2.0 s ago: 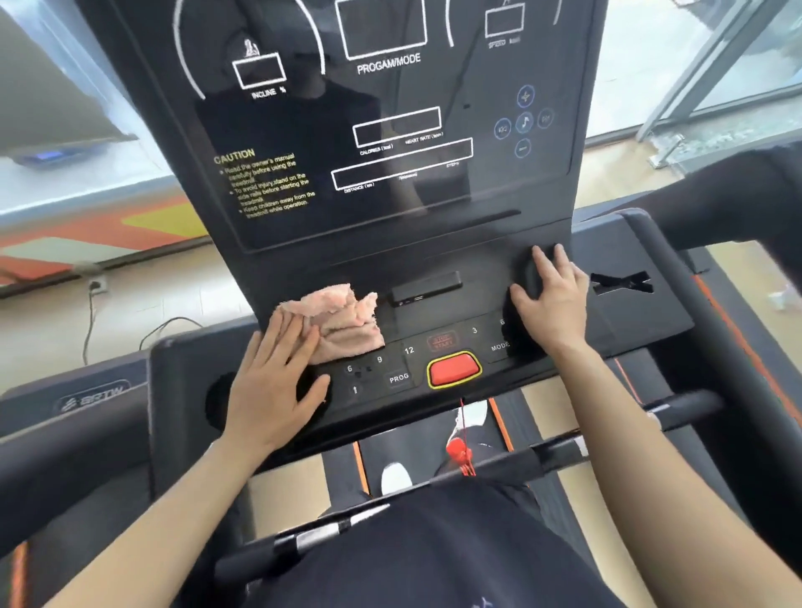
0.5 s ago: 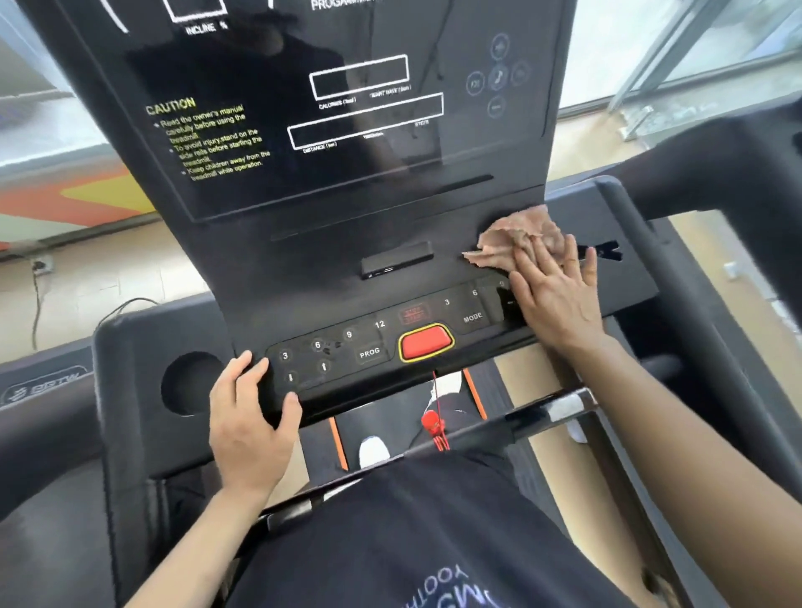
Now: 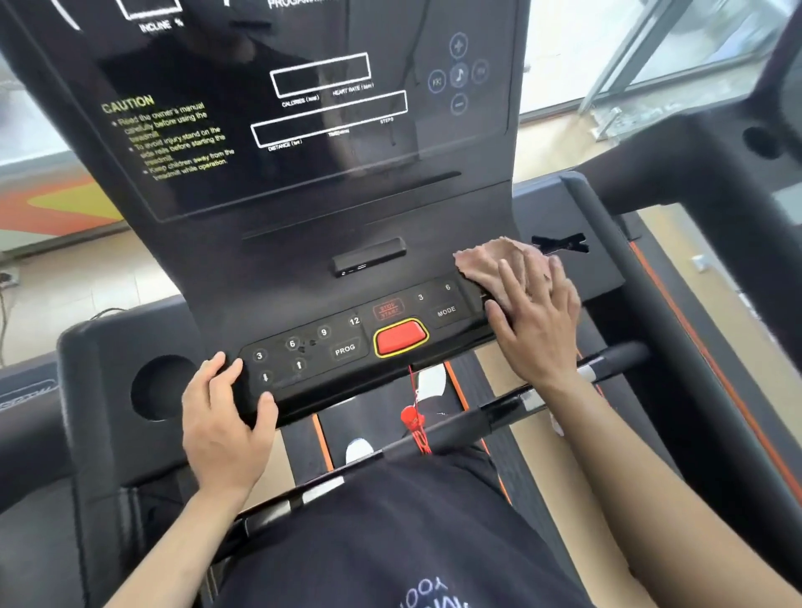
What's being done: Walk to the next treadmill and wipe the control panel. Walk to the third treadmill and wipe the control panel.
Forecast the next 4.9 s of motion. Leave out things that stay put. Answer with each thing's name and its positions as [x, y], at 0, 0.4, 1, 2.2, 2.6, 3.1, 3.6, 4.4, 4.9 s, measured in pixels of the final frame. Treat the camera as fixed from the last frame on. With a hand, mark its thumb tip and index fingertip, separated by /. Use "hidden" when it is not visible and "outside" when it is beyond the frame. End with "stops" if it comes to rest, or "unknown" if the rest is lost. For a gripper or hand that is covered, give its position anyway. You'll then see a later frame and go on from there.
pink cleaning cloth: [504, 268] [470, 297] [306, 349] [367, 350] [513, 381] [488, 534] outside outside hidden
left hand: [260, 395]/[236, 369] [261, 395]/[235, 368] [240, 429]/[219, 393] [379, 368]/[361, 338] [518, 387]/[509, 384] [499, 538]/[487, 520] outside outside unknown
right hand: [492, 302]/[505, 267] [435, 336]/[453, 285] [275, 418]/[282, 346] [513, 390]/[505, 332] [526, 391]/[514, 343] [512, 536]/[488, 502] outside outside unknown

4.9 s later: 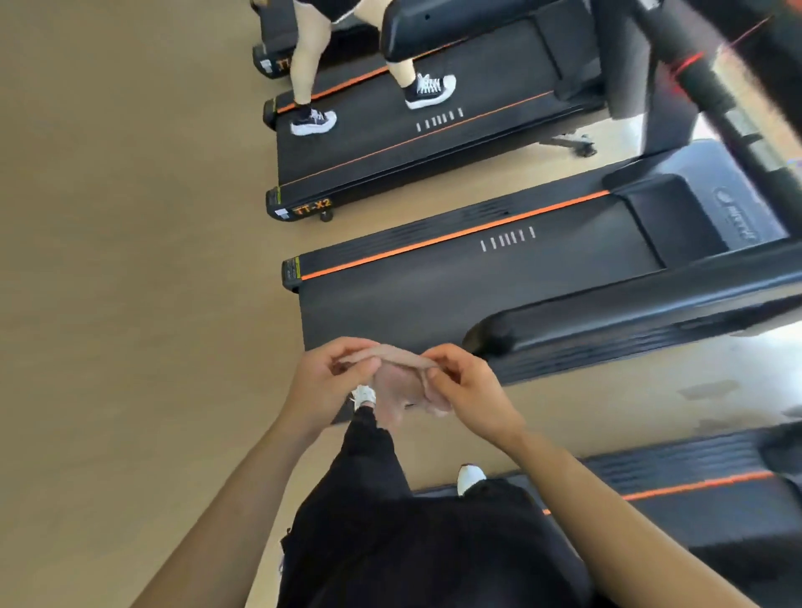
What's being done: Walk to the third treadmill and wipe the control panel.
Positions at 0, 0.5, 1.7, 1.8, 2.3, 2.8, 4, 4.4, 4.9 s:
pink cleaning cloth: [397, 379] [384, 210] outside outside outside outside outside outside outside
left hand: [377, 364]/[379, 351] [372, 172]/[368, 193] outside outside outside outside outside outside outside
right hand: [433, 368]/[420, 364] [396, 236]/[407, 232] outside outside outside outside outside outside outside

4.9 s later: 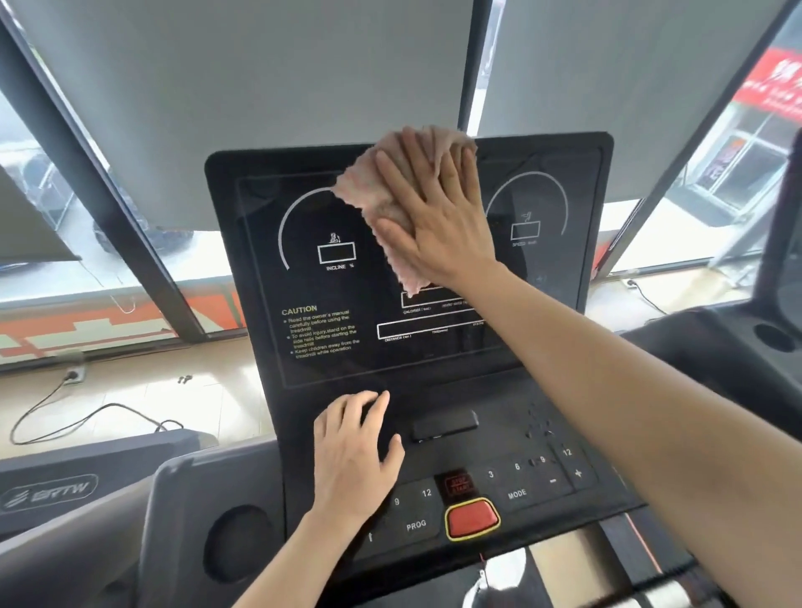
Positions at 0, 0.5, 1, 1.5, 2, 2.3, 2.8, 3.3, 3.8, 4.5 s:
pink cleaning cloth: [403, 194] [435, 348] [465, 241] [488, 290] [496, 359] [516, 372] [550, 183] [571, 293] [556, 378] [416, 411]
left hand: [393, 435]/[382, 398] [388, 429]/[382, 397] [389, 428]/[382, 399] [394, 431]/[382, 402] [494, 422]/[511, 385] [510, 403]/[526, 370] [570, 242]/[583, 175] [582, 333]/[606, 306] [536, 393]/[566, 365] [403, 433]/[420, 394]
right hand: [379, 216]/[389, 152] [414, 370]/[426, 322] [432, 257]/[458, 197] [459, 306]/[491, 256] [538, 379]/[532, 323] [578, 378]/[589, 340] [562, 354]/[587, 321] [570, 390]/[577, 362] [574, 413]/[586, 380] [536, 416]/[551, 382]

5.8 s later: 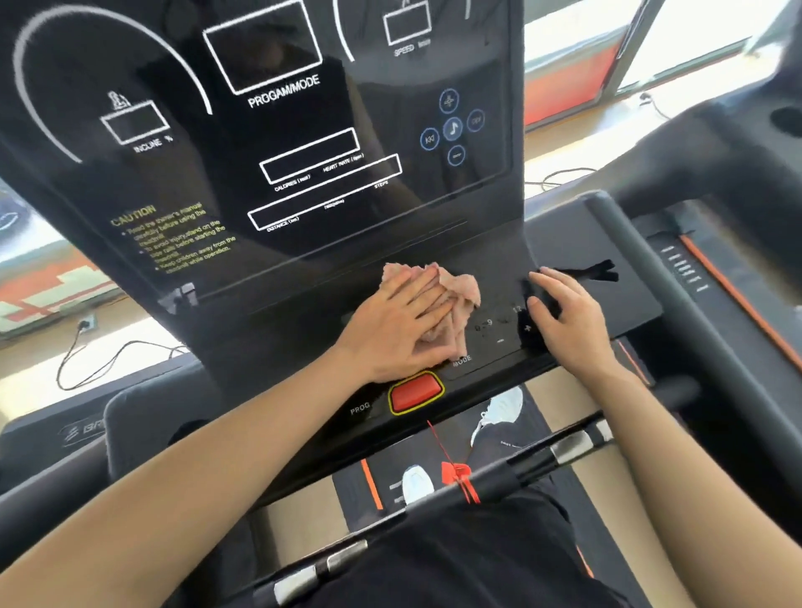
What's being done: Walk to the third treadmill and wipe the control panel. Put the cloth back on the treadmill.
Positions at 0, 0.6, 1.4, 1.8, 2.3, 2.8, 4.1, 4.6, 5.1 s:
pink cleaning cloth: [432, 306] [537, 293] [551, 318] [484, 349] [396, 384] [290, 430] outside outside outside
left hand: [453, 347]/[450, 292] [564, 332]/[568, 284] [426, 401]/[385, 342] [357, 431]/[315, 376] [304, 471]/[246, 426] [254, 509]/[223, 478] outside outside outside
right hand: [533, 300]/[532, 274] [597, 347]/[594, 327] [520, 340]/[526, 300] [448, 379]/[443, 336] [364, 425]/[352, 380] [281, 487]/[242, 460] outside outside outside

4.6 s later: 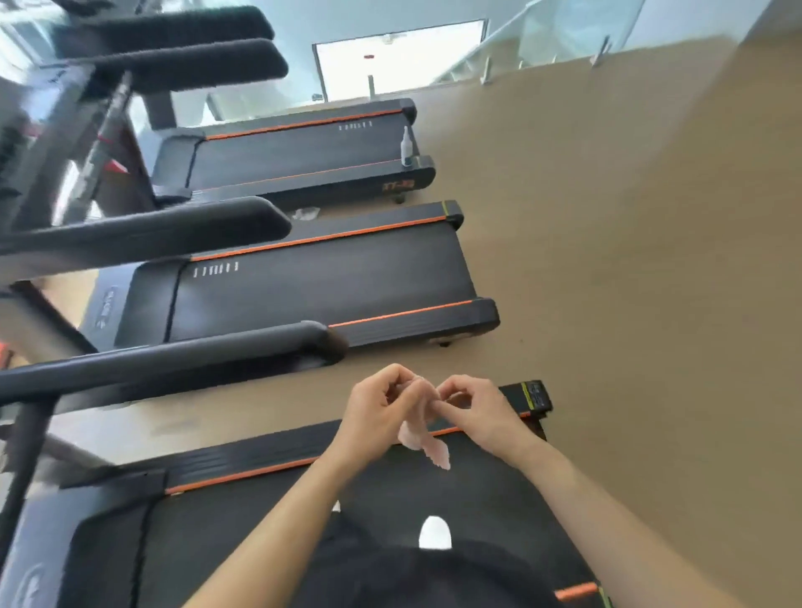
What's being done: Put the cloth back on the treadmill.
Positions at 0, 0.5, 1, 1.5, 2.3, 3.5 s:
pink cleaning cloth: [421, 424] [572, 366] [686, 273] [700, 248] [629, 138] [445, 72]
left hand: [420, 385]/[420, 400] [565, 340]/[567, 349] [671, 251]/[666, 259] [686, 231]/[682, 239] [609, 135]/[609, 139] [436, 80]/[438, 81]
right hand: [427, 407]/[433, 407] [602, 379]/[602, 378] [717, 298]/[712, 290] [715, 259]/[706, 255] [647, 138]/[648, 140] [453, 64]/[455, 65]

